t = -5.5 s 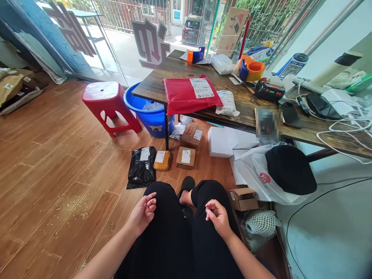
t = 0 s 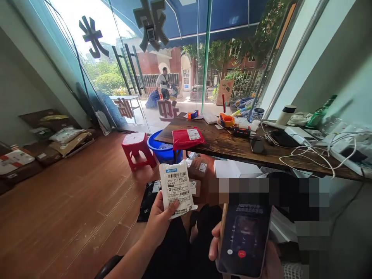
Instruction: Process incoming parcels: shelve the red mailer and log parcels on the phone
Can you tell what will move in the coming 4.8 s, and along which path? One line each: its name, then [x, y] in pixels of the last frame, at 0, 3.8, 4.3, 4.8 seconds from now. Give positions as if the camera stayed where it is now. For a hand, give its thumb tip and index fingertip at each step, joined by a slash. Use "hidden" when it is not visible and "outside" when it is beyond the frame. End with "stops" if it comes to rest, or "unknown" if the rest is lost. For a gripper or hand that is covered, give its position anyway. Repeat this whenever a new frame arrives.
small white parcel: [177, 188] [196, 154] stops
smartphone in a light case: [244, 235] [174, 235] [174, 246] [177, 248]
right hand: [268, 232]/[218, 230] [187, 231]/[164, 229] [187, 245]/[165, 237] [187, 247]/[167, 236]

